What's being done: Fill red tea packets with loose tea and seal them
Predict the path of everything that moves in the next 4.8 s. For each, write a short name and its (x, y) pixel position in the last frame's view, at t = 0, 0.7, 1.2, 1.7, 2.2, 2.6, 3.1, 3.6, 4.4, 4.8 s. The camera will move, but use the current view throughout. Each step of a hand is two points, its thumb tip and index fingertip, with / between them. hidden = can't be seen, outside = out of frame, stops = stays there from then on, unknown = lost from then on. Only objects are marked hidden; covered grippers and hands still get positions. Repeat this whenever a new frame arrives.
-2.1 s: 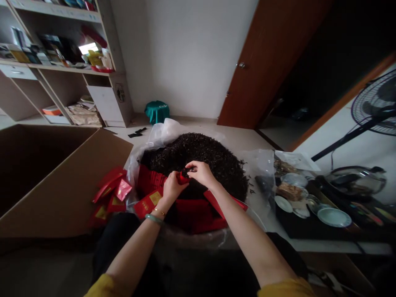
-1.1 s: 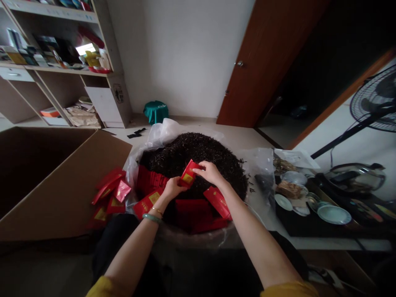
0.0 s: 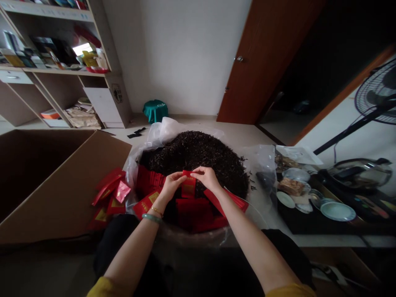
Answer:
red tea packet with gold label: (189, 184) (186, 183) (186, 184) (186, 184) (187, 184) (185, 181) (185, 181) (188, 183) (189, 185) (183, 174)
left hand: (187, 176)/(187, 174) (188, 189)/(187, 180) (185, 190)/(187, 183) (188, 189)/(187, 185) (188, 187)/(185, 182) (187, 184)/(186, 175) (187, 185)/(184, 172) (185, 179)/(186, 174) (187, 175)/(187, 172) (187, 183)/(181, 169)
right hand: (191, 174)/(191, 174) (191, 178)/(190, 172) (192, 180)/(185, 182) (190, 183)/(187, 184) (189, 168)/(187, 163) (190, 177)/(186, 177) (188, 177)/(187, 180) (188, 176)/(187, 174) (188, 175)/(191, 176) (188, 172)/(188, 167)

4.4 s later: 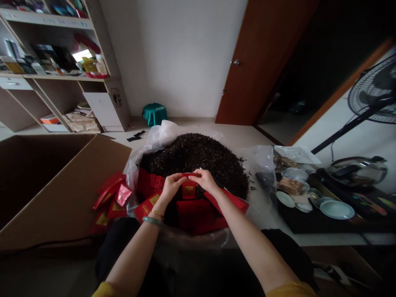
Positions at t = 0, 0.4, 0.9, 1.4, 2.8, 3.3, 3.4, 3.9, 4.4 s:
red tea packet with gold label: (189, 186) (184, 176) (183, 176) (185, 177) (185, 180) stops
left hand: (188, 177)/(187, 174) (188, 185)/(181, 171) (186, 184)/(180, 170) (186, 183)/(181, 168) (187, 185)/(183, 176) (187, 184)/(182, 175) stops
right hand: (188, 176)/(192, 178) (188, 174)/(188, 169) (187, 176)/(182, 169) (186, 172)/(186, 174) (196, 190)/(191, 186) (188, 174)/(186, 170) (188, 174)/(187, 170) (195, 172)/(194, 172) (190, 177)/(187, 177)

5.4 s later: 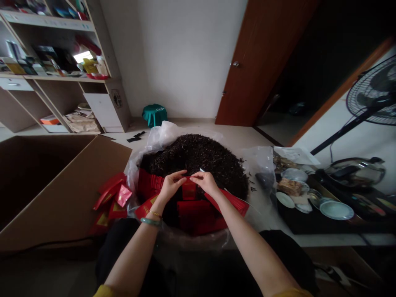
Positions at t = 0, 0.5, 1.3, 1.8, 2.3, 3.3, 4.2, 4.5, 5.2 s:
black handheld heat sealer: hidden hidden (205, 176) (199, 171) (193, 174) (193, 175) (194, 175) (193, 176) (199, 178)
left hand: (187, 178)/(187, 172) (188, 178)/(187, 178) (191, 180)/(188, 179) (192, 184)/(190, 181) (193, 184)/(191, 182) (193, 185)/(191, 183) (192, 185)/(190, 182) (190, 179)/(188, 178) (185, 175)/(187, 180)
right hand: (190, 178)/(189, 178) (191, 177)/(189, 177) (208, 184)/(209, 173) (200, 176)/(199, 170) (195, 180)/(193, 174) (195, 181)/(193, 174) (196, 181)/(194, 174) (195, 182)/(194, 174) (185, 176)/(188, 177)

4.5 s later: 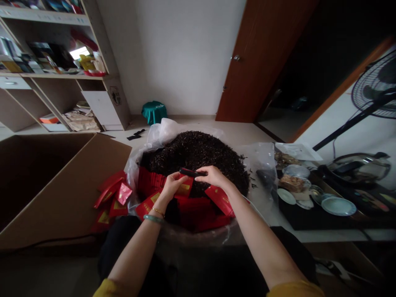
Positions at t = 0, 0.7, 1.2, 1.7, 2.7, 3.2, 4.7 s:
red tea packet with gold label: (184, 186) (186, 187) (188, 164) (103, 223) stops
black handheld heat sealer: (193, 173) (201, 174) (208, 174) stops
left hand: (190, 177)/(189, 175) (185, 173)/(187, 178) (179, 169)/(186, 173) (190, 196)/(193, 198) (193, 184)/(193, 183) (189, 180)/(189, 181) (193, 189)/(192, 180)
right hand: (195, 179)/(194, 171) (186, 173)/(188, 175) (201, 156)/(198, 155) (196, 188)/(193, 190) (196, 179)/(191, 166) (193, 179)/(194, 184) (193, 180)/(190, 185)

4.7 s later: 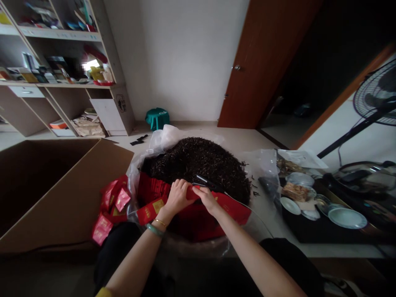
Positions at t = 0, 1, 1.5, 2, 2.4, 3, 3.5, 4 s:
red tea packet with gold label: (192, 193) (194, 193) (192, 195) (189, 193) (186, 188) stops
left hand: (193, 196)/(191, 187) (195, 201)/(193, 184) (190, 200)/(193, 190) (186, 197)/(190, 187) (184, 193)/(186, 182) stops
right hand: (192, 186)/(189, 192) (195, 185)/(190, 190) (193, 185)/(188, 195) (199, 179)/(192, 191) (198, 197)/(195, 193) (191, 206)/(187, 189) (197, 197)/(192, 190) (193, 183)/(189, 177)

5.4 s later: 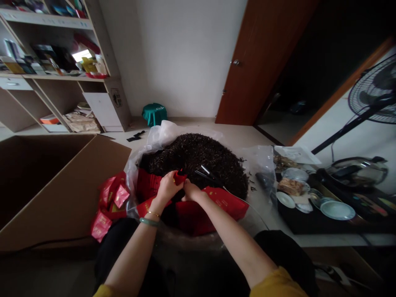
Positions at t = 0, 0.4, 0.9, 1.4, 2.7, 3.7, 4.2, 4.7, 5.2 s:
red tea packet with gold label: (179, 179) (181, 180) (182, 180) (181, 179) (187, 188) (188, 189) (189, 187) stops
left hand: (181, 182)/(179, 172) (182, 183)/(180, 172) (184, 184)/(182, 174) (183, 182)/(180, 171) (180, 183)/(184, 181) (181, 186)/(188, 187) (187, 189)/(189, 187) (188, 182)/(186, 179) (195, 189)/(192, 183)

